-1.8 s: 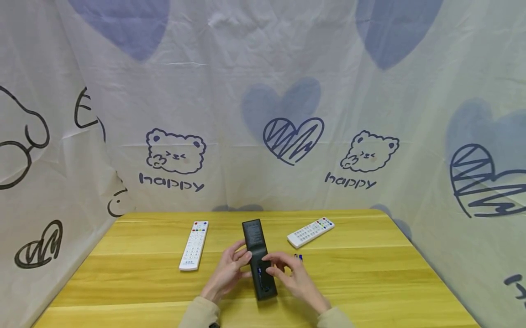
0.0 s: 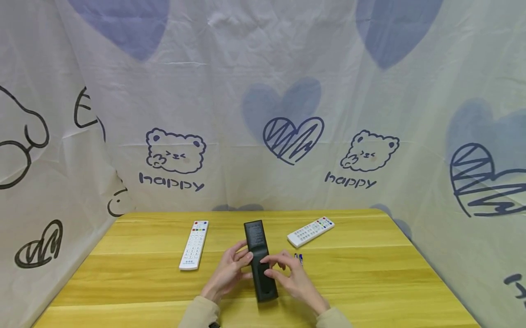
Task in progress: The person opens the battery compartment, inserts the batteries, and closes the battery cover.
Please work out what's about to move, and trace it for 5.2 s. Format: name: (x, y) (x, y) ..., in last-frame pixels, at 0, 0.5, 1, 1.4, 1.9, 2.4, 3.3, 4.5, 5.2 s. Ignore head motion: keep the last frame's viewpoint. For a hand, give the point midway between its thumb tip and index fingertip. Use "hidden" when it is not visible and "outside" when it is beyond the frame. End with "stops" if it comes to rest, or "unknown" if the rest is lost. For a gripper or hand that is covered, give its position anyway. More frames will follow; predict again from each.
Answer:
black remote control: (260, 260) (260, 260) (260, 261) (260, 261) (262, 262) (263, 263) (258, 255) (230, 232) (224, 232)
left hand: (252, 241) (253, 242) (253, 241) (253, 242) (255, 242) (255, 243) (251, 236) (232, 233) (235, 234)
right hand: (262, 260) (262, 261) (261, 263) (260, 263) (262, 261) (265, 258) (277, 247) (290, 252) (298, 248)

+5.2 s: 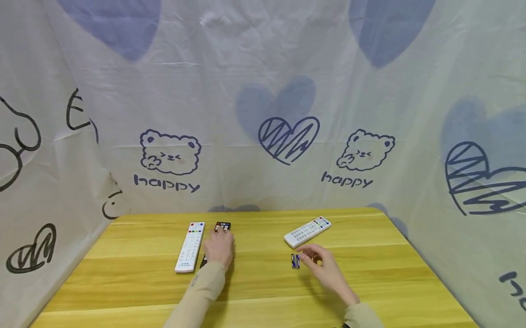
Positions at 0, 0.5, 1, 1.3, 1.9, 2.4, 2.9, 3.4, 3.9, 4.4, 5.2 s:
black remote control: (220, 233) (215, 246) stops
white remote control: (307, 231) (307, 231) (307, 232) (302, 233) (278, 236) (258, 243) (255, 244) (251, 241) (244, 251) (249, 255) (254, 260)
white battery cover: hidden hidden hidden hidden hidden hidden hidden hidden (244, 267) (259, 271) (260, 278)
left hand: (232, 235) (274, 244) (282, 243) (280, 243) (267, 243) (253, 245) (251, 245) (248, 244) (243, 243) (243, 247) (247, 249)
right hand: (295, 249) (312, 237) (315, 236) (312, 236) (301, 236) (294, 238) (292, 241) (291, 242) (290, 243) (286, 244) (263, 264)

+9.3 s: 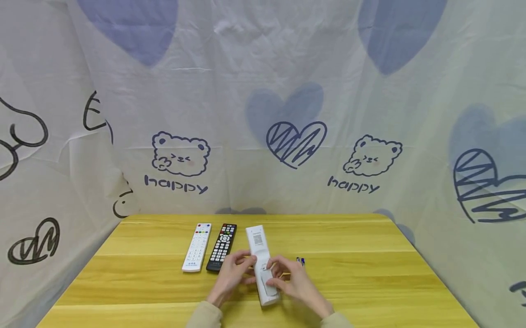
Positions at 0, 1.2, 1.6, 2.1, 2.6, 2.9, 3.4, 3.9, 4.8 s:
white battery cover: (269, 280) (307, 261) (313, 264) (320, 267) (320, 268) (320, 269) (320, 267) hidden hidden
right hand: (265, 270) (304, 249) (311, 252) (320, 256) (317, 262) (317, 262) (316, 262) (301, 253) (297, 259)

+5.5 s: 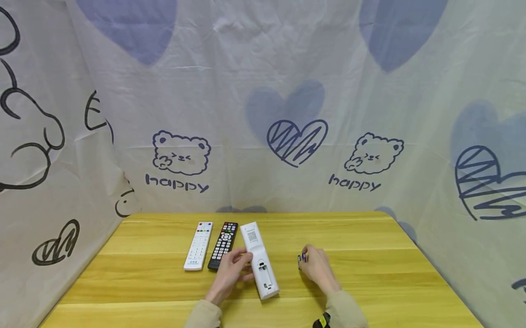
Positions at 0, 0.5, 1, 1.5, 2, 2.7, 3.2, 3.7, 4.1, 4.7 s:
blue battery: (304, 258) (287, 255) (276, 257) (266, 268) (265, 273) (264, 271) hidden hidden hidden (260, 267)
right hand: (298, 254) (283, 248) (272, 251) (262, 260) (261, 265) (260, 266) (258, 265) (258, 268) (260, 270) (262, 267)

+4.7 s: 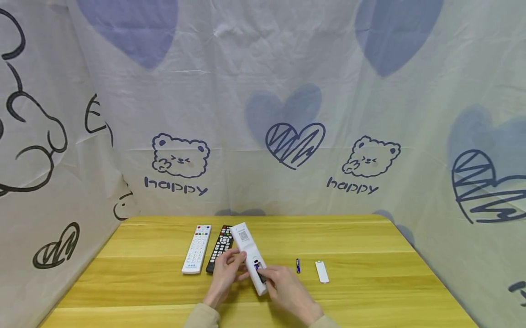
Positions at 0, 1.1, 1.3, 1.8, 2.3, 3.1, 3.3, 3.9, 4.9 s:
blue battery: (298, 266) hidden hidden hidden (291, 261) (275, 258) (269, 262) (265, 267) (266, 268)
right hand: (261, 269) (285, 254) (289, 252) (291, 260) (288, 259) (272, 252) (268, 258) (266, 265) (265, 263)

